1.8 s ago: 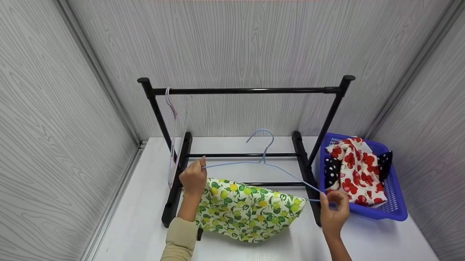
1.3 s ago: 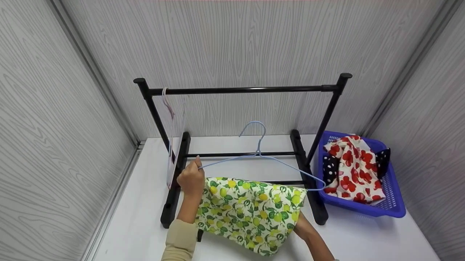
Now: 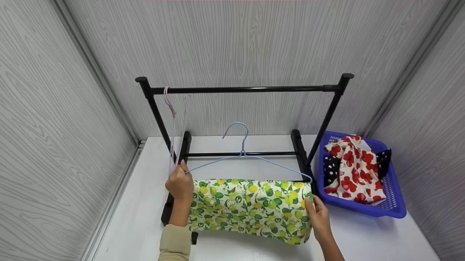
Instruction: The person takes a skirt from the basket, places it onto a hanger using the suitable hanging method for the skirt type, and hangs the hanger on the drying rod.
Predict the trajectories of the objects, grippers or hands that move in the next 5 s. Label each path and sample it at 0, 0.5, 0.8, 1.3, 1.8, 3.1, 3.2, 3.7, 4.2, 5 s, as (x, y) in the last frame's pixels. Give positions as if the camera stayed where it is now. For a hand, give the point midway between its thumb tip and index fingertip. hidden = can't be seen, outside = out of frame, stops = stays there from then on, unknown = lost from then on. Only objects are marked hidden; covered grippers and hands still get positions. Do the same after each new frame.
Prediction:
lemon-print skirt: (251, 208) (247, 203) (255, 213) (265, 213) (269, 206) (299, 158) (301, 156) (302, 152) stops
light blue wire hanger: (243, 157) (247, 159) (260, 169) (264, 165) (275, 158) (322, 116) (326, 114) (327, 110) (327, 113) (326, 115)
left hand: (180, 165) (183, 166) (192, 164) (208, 161) (204, 161) (171, 207) stops
right hand: (302, 194) (306, 186) (300, 189) (312, 191) (319, 190) (338, 166) (339, 163) (335, 152) (331, 153) (327, 156)

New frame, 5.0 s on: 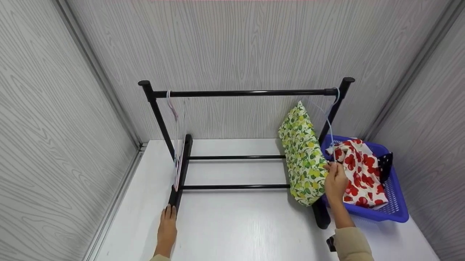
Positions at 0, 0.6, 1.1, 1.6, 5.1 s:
white skirt with red flowers: (360, 174) (360, 174) (358, 172) (358, 172) (357, 157)
right hand: (328, 159) (344, 174) (350, 190) (352, 192) (400, 160)

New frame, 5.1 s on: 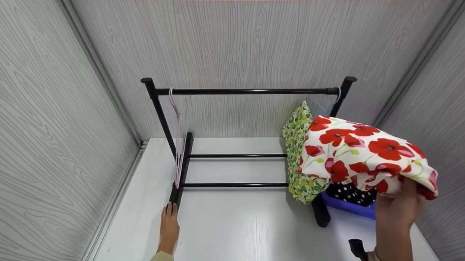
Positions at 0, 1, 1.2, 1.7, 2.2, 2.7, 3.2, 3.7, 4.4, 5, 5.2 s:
white skirt with red flowers: (365, 155) (277, 176) (263, 179) (259, 188) (257, 195) (256, 210) (257, 221) (258, 213) (263, 205) stops
left hand: (172, 207) (222, 193) (232, 195) (236, 190) (229, 174) (237, 173) (237, 176) (212, 173) (190, 181) (199, 179) (202, 174)

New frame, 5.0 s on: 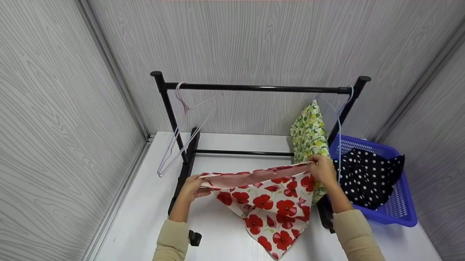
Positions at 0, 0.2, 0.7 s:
white skirt with red flowers: (269, 203) (269, 202) (263, 187)
left hand: (204, 174) (207, 169) (201, 146)
right hand: (307, 159) (311, 157) (323, 147)

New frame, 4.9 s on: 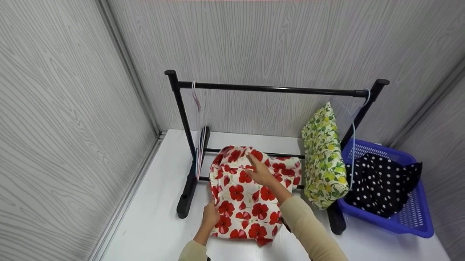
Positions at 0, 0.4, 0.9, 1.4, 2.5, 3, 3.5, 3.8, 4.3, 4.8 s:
pink wire hanger: (200, 125) (200, 125) (200, 125) (200, 127) (203, 126) (204, 122) (207, 118) (217, 122) (218, 125) (221, 150)
left hand: (215, 199) (208, 198) (203, 196) (202, 176) (203, 164) (206, 149) (206, 149) (209, 152) (210, 158) (212, 180)
right hand: (244, 158) (245, 201) (241, 222) (241, 222) (241, 222) (241, 222) (241, 222) (242, 221) (241, 221) (237, 221)

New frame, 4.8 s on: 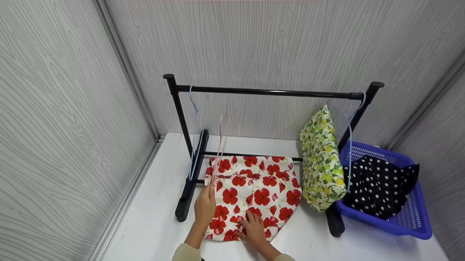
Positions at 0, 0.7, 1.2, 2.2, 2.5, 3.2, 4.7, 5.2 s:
pink wire hanger: (219, 153) (203, 174) (207, 181) (222, 184) (223, 185) (228, 186) (231, 185) (233, 186)
left hand: (210, 183) (205, 204) (212, 211) (221, 218) (223, 220) (228, 223) (231, 192) (223, 203)
right hand: (235, 224) (241, 215) (245, 207) (241, 206) (224, 211) (226, 210) (232, 206) (235, 207)

